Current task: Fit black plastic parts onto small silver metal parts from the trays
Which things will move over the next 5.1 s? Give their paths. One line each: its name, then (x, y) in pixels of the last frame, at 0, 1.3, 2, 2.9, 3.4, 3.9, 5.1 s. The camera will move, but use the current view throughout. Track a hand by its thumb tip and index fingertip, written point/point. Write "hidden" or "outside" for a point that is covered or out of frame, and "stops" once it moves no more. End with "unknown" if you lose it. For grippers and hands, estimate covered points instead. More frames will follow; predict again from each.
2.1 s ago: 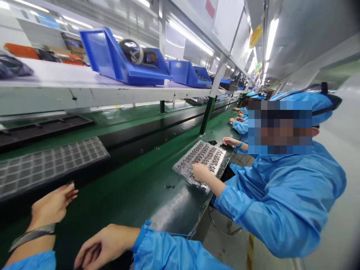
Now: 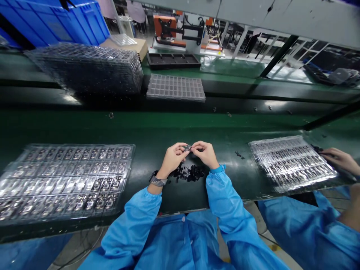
small silver metal part: (187, 148) (188, 149) (186, 148) (187, 149) (187, 150) (188, 149) (80, 186)
left hand: (190, 152)/(188, 147) (190, 153)/(188, 149) (189, 153)/(187, 148) (190, 153)/(188, 149) (191, 155)/(192, 149) (192, 155)/(191, 149) (83, 187)/(83, 180)
right hand: (191, 150)/(192, 149) (191, 150)/(193, 149) (190, 150)/(190, 150) (190, 150)/(190, 150) (189, 149)/(190, 147) (191, 147)/(191, 146) (186, 153)/(185, 156)

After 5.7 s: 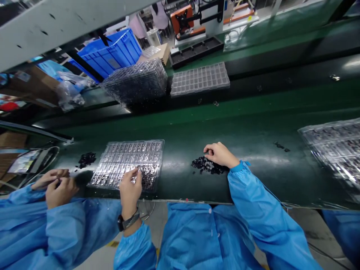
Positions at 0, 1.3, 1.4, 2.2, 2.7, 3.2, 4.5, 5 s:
small silver metal part: hidden hidden hidden (194, 121) (202, 139) (206, 141) (206, 143) (115, 172)
left hand: (139, 173)/(138, 171) (211, 103)/(204, 104) (209, 103)/(204, 103) (196, 129)/(192, 122) (204, 143)/(203, 138) (207, 144)/(206, 139) (211, 147)/(210, 140) (123, 172)/(119, 169)
right hand: (206, 155)/(205, 155) (201, 155)/(202, 154) (200, 151)/(201, 149) (206, 142)/(210, 141) (209, 142)/(212, 140) (210, 140)/(213, 140) (209, 140)/(212, 145) (206, 145)/(209, 148)

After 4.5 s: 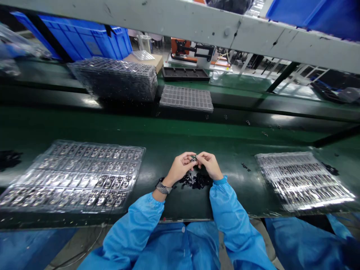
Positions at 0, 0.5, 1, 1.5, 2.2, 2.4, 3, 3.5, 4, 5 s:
small silver metal part: (193, 158) (71, 186) (90, 183) (91, 183) (88, 184) (90, 185) (86, 182) (90, 185) (92, 184) (108, 178)
left hand: (199, 163)/(197, 156) (87, 185)/(77, 181) (96, 181)/(91, 183) (98, 181)/(91, 184) (94, 181)/(86, 183) (93, 184)/(88, 185) (91, 182)/(86, 182) (94, 184)/(91, 185) (91, 186)/(91, 186) (102, 187)/(108, 180)
right hand: (197, 156)/(198, 161) (192, 161)/(193, 164) (194, 161)/(194, 164) (193, 161)/(194, 165) (194, 164)/(192, 166) (194, 164)/(192, 166) (193, 168)/(192, 167) (194, 168)/(193, 169) (193, 168)/(193, 169) (157, 182)/(153, 176)

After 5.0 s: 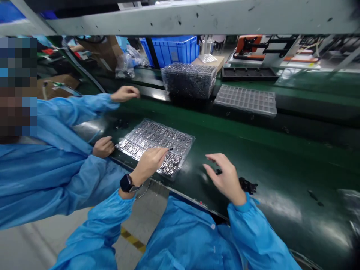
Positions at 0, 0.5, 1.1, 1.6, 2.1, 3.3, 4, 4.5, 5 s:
small silver metal part: (170, 150) (195, 165) (198, 171) (191, 175) (144, 158) hidden hidden hidden hidden
left hand: (166, 154)/(169, 151) (189, 167)/(194, 165) (192, 175)/(198, 172) (189, 180)/(193, 173) (146, 160)/(141, 158) (210, 143)/(205, 137) (228, 111)/(221, 111) (228, 110)/(223, 109) (228, 107)/(225, 105)
right hand: (207, 165)/(205, 159) (199, 171)/(194, 166) (204, 174)/(198, 174) (197, 180)/(193, 172) (233, 166)/(231, 165) (234, 168)/(234, 168) (239, 165)/(236, 164) (251, 161)/(249, 160) (261, 157)/(260, 155)

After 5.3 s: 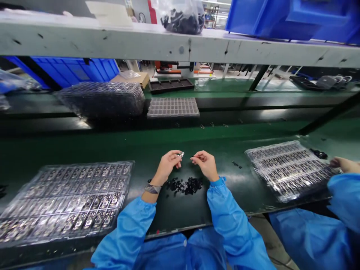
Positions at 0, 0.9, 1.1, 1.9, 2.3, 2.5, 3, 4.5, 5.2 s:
small silver metal part: (181, 154) (178, 158) (178, 158) (180, 160) (180, 160) (181, 160) (125, 183) hidden hidden
small black plastic part: (191, 158) (184, 159) (184, 160) (183, 160) hidden hidden hidden hidden hidden
left hand: (182, 156)/(180, 153) (179, 161)/(178, 157) (179, 161)/(178, 157) (182, 163)/(179, 159) (182, 164)/(180, 160) (184, 164)/(182, 160) (131, 186)/(127, 182) (138, 143)/(138, 144) (172, 130)/(168, 125)
right hand: (191, 157)/(194, 157) (184, 158)/(187, 157) (183, 158)/(187, 158) (182, 161)/(184, 160) (182, 160)/(184, 158) (181, 160)/(184, 157) (182, 159)/(184, 161) (177, 181)/(177, 181) (179, 173)/(180, 174)

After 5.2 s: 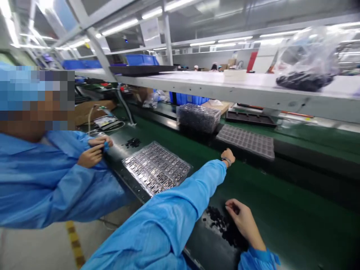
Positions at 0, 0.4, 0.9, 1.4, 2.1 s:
small silver metal part: hidden (229, 156) (229, 185) (231, 191) (229, 190)
small black plastic part: hidden hidden (228, 197) (234, 195) (235, 194)
left hand: (233, 158)/(231, 152) (233, 158)/(228, 157) (229, 189)/(229, 184) (231, 194)/(230, 189) (231, 194)/(229, 190)
right hand: (225, 206)/(224, 207) (221, 205)/(221, 207) (231, 198)/(232, 197) (234, 197)/(235, 196) (236, 196)/(237, 196)

